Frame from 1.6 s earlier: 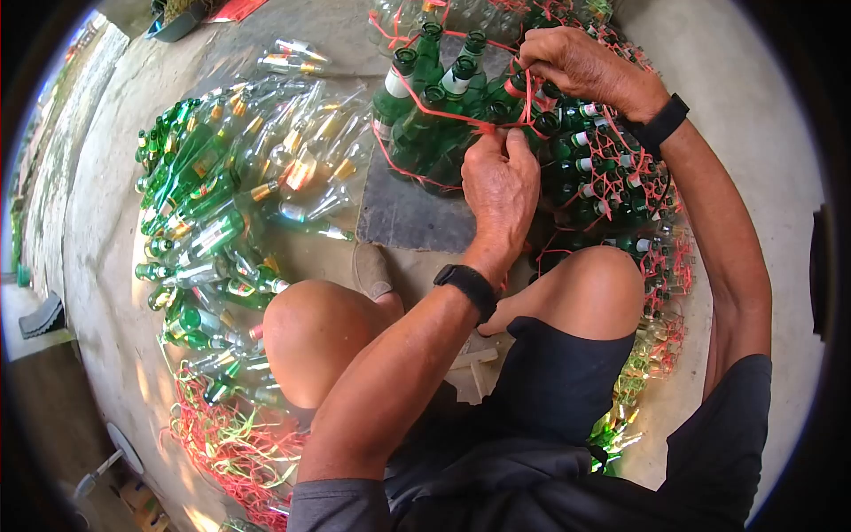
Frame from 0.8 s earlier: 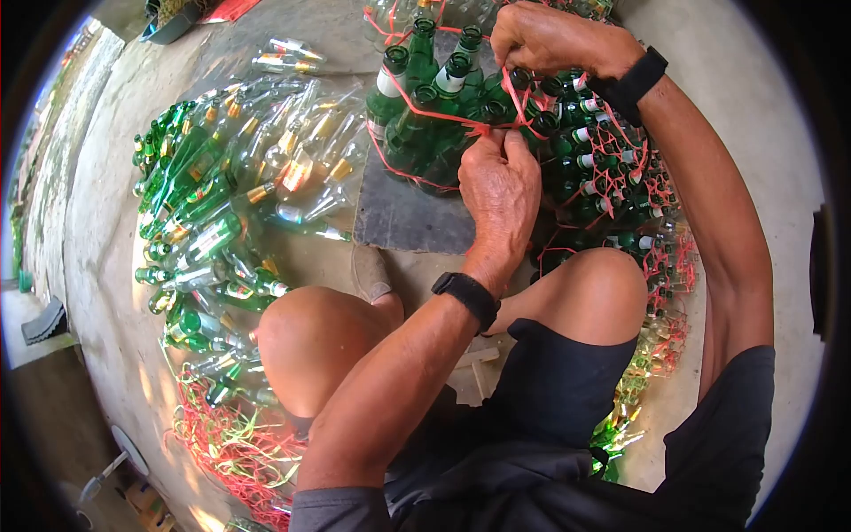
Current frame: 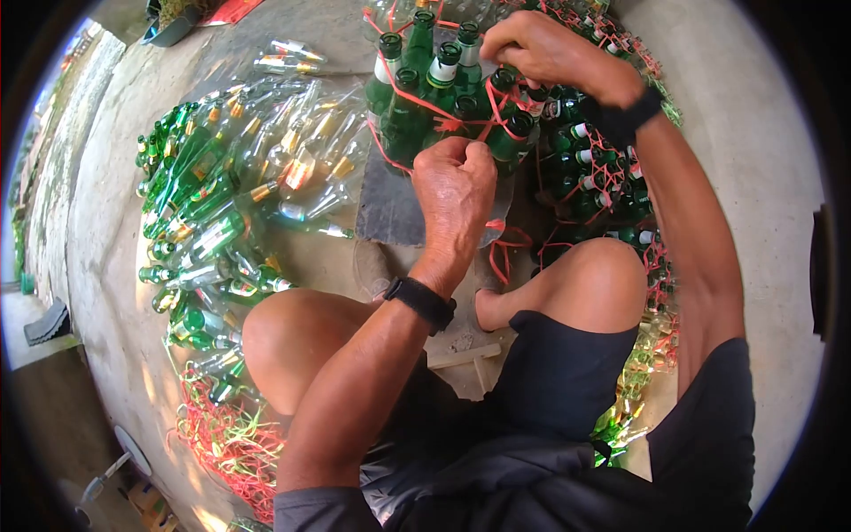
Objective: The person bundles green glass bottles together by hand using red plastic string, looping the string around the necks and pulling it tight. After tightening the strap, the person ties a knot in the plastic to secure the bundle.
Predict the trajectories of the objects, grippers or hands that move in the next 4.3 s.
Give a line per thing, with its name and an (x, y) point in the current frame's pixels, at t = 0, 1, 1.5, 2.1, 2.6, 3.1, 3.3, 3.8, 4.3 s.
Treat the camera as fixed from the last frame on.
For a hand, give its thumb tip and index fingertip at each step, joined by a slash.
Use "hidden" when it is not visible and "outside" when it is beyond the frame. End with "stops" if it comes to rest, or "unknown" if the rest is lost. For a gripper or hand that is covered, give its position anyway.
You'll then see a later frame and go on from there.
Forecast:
bundle of green glass bottles: (445, 101) (453, 104) (458, 105) (472, 104) (482, 104) (474, 104) (474, 104) (472, 106) (466, 104)
red plastic string: (487, 125) (477, 129) (478, 130) (478, 125) (474, 119) (468, 121) stops
left hand: (471, 147)/(480, 160) (461, 148)/(457, 165) (460, 153)/(456, 161) (458, 144)/(452, 155) (457, 73)/(450, 82) (437, 88)/(425, 97) (430, 96)/(425, 105) (430, 100)/(442, 92) (436, 102)/(446, 97)
right hand: (500, 69)/(497, 69) (506, 116)/(512, 111) (507, 108)/(513, 108) (508, 111)/(512, 113) (511, 112)/(508, 111) (511, 112)/(508, 114) (512, 111)/(511, 115) (510, 116)/(503, 107) (507, 120)/(491, 116)

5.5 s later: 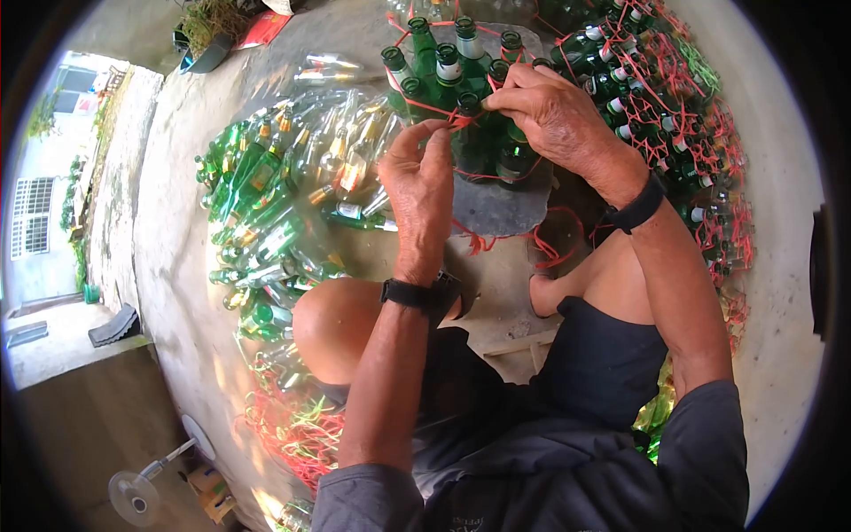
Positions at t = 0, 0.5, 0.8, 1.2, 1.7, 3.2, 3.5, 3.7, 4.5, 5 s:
bundle of green glass bottles: (465, 104) (461, 104) (461, 104) (462, 103) (457, 104) (446, 104) stops
red plastic string: (461, 121) (463, 121) (464, 120) (465, 119) (464, 119) (457, 103) (458, 99) (459, 93) stops
left hand: (441, 130)/(448, 126) (451, 133)/(450, 126) (452, 129)/(452, 126) (458, 115)/(452, 111) (449, 108)/(445, 116) (440, 97)/(447, 113) (444, 97)/(451, 104) (445, 97)/(451, 102) (445, 102)/(458, 105) (442, 105)/(457, 109)
right hand: (515, 107)/(497, 103) (512, 107)/(496, 102) (510, 106)/(496, 102) (511, 109)/(495, 101) (504, 80)/(484, 74) (465, 70)/(469, 64) (467, 63)/(481, 47) (477, 56)/(492, 36) (445, 34)/(453, 32) (438, 38)/(442, 36)

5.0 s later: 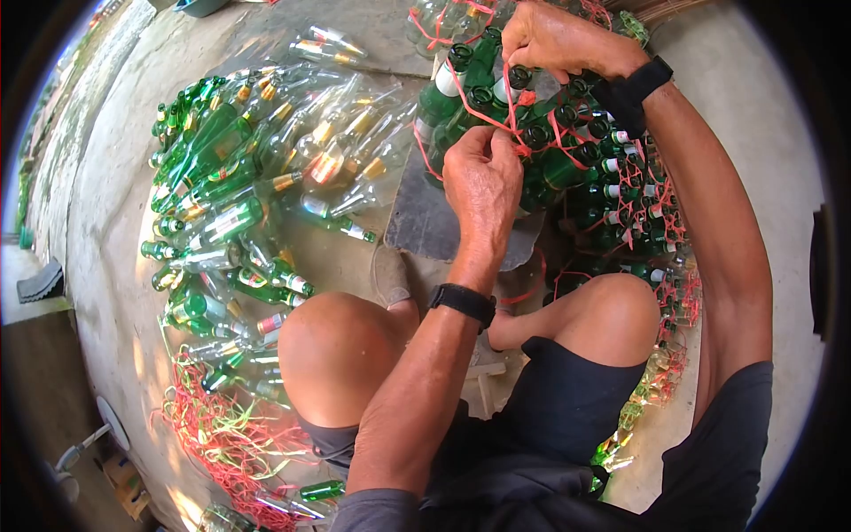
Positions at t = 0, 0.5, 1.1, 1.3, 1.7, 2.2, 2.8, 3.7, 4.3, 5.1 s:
bundle of green glass bottles: (500, 122) (506, 126) (506, 126) (507, 126) (511, 130) (531, 124) (535, 128) (520, 133) (511, 135) (520, 132)
red plastic string: (513, 117) (511, 129) (507, 129) (506, 127) (507, 129) (490, 140) (492, 131) (493, 123) (490, 127) (495, 96)
left hand: (499, 127)/(505, 136) (494, 134)/(500, 141) (475, 142)/(481, 149) (471, 146)/(477, 152) (478, 139)/(482, 145) (485, 137)/(483, 147) (482, 121)/(475, 119) (477, 127)/(470, 127) (467, 140)/(461, 142) (469, 77)/(473, 82)
right hand: (517, 57)/(517, 56) (519, 61)/(514, 71) (526, 69)/(512, 74) (528, 71)/(516, 77) (544, 111)/(544, 107) (504, 155)/(509, 134) (517, 147)/(519, 128) (519, 128)/(527, 132) (517, 119)/(523, 124) (516, 125)/(518, 120)

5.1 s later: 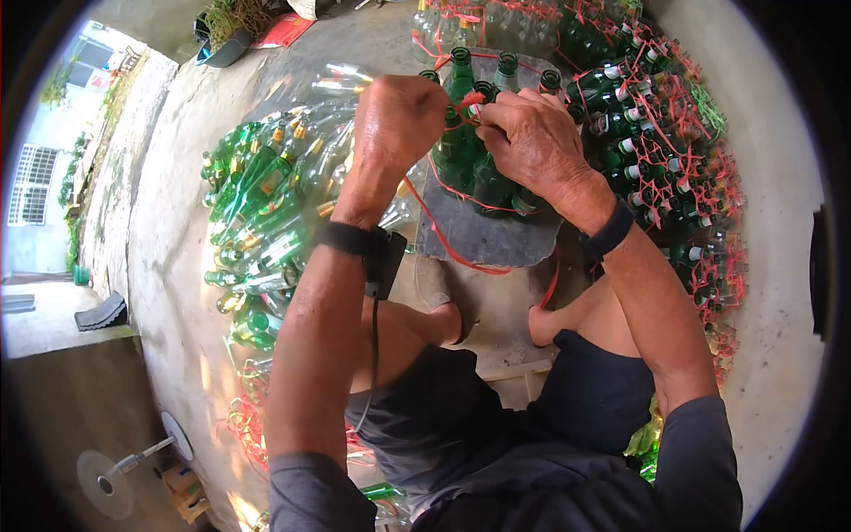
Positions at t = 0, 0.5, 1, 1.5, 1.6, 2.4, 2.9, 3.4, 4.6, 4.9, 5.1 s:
bundle of green glass bottles: (492, 136) (492, 134) (491, 136) (492, 137) (493, 135) (495, 138) (496, 139) (501, 141) (518, 145) stops
red plastic string: (463, 109) (459, 119) (460, 125) (460, 126) (462, 124) (472, 125) (474, 126) (484, 132) (505, 139) (504, 140) (512, 146)
left hand: (432, 100)/(441, 102) (437, 97)/(438, 97) (431, 107)/(422, 107) (432, 120)/(434, 117) (435, 123)/(436, 118) (434, 122)/(438, 124) (435, 118)/(439, 118) (442, 124)/(447, 126) (469, 141)/(479, 147) (472, 144)/(480, 150) (486, 153)/(490, 158)
right hand: (489, 130)/(491, 125) (491, 130)/(494, 131) (492, 139)/(494, 123) (493, 142)/(496, 117) (499, 144)/(501, 116) (545, 154)/(548, 128) (544, 160)/(556, 135) (554, 148)/(562, 120) (567, 163)/(593, 171) (566, 160)/(589, 161) (566, 143)/(599, 134)

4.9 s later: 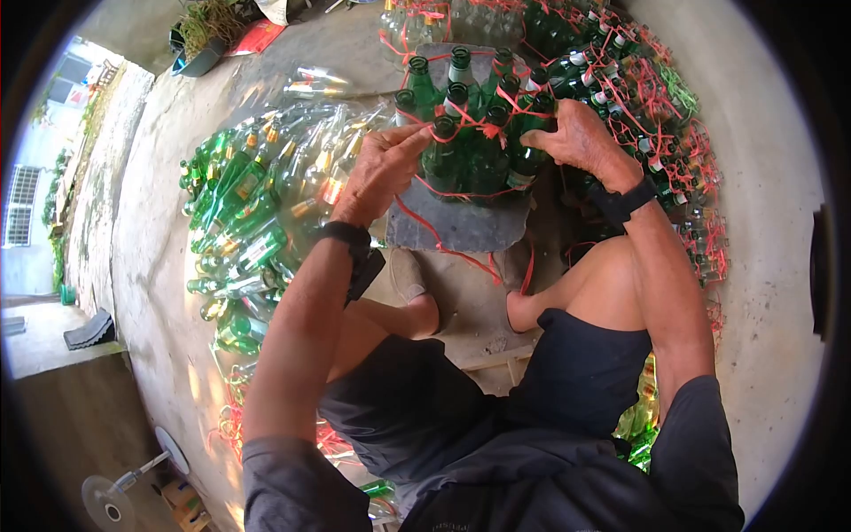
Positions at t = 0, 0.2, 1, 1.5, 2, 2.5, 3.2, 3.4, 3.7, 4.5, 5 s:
bundle of green glass bottles: (473, 129) (476, 126) (473, 124) (454, 130) (444, 134) (441, 136) (438, 134) (437, 130) stops
red plastic string: (461, 125) (470, 131) (464, 146) (452, 143) (445, 139) (443, 136) (446, 131) (450, 130) stops
left hand: (429, 130)/(439, 137) (443, 138)/(449, 144) (452, 154)/(451, 150) (448, 150)/(448, 149) (436, 148)/(438, 163) (438, 147)/(441, 157) (439, 140)/(448, 155) (438, 139)/(447, 152) (437, 135)/(444, 151) (440, 140)/(446, 143) (437, 145)/(445, 151)
right hand: (525, 141)/(550, 141) (525, 125)/(558, 114) (541, 123)/(568, 128) (465, 114)/(456, 115) (467, 125)/(452, 139) (459, 126)/(460, 131) (465, 97)/(469, 90) (479, 93)/(486, 82) (475, 83)/(488, 72) (460, 84)/(462, 83) (464, 89)/(473, 95)

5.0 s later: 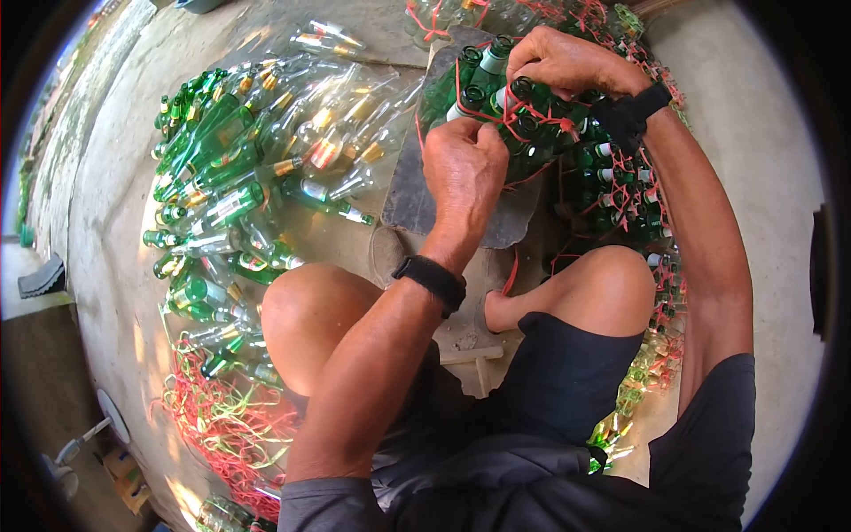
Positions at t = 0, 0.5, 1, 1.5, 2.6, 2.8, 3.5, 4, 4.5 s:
bundle of green glass bottles: (489, 112) (498, 114) (504, 115) (523, 115) (523, 113) (524, 113) (520, 117) stops
red plastic string: (504, 117) (495, 119) (486, 114) (492, 112) (483, 110) (482, 111) (477, 111) (476, 112) (483, 124)
left hand: (484, 127)/(487, 136) (473, 125)/(474, 136) (468, 119)/(461, 129) (471, 112)/(463, 116) (461, 79)/(449, 78) (464, 82)/(451, 72) (458, 85)/(454, 95) (454, 86)/(455, 98) (462, 100)/(460, 114)
right hand: (522, 80)/(525, 88) (507, 129)/(519, 119) (512, 115)/(521, 113) (517, 116)/(518, 118) (518, 118)/(516, 118) (519, 119)/(519, 119) (559, 140)/(575, 121) (548, 123)/(566, 123) (558, 115)/(570, 116)

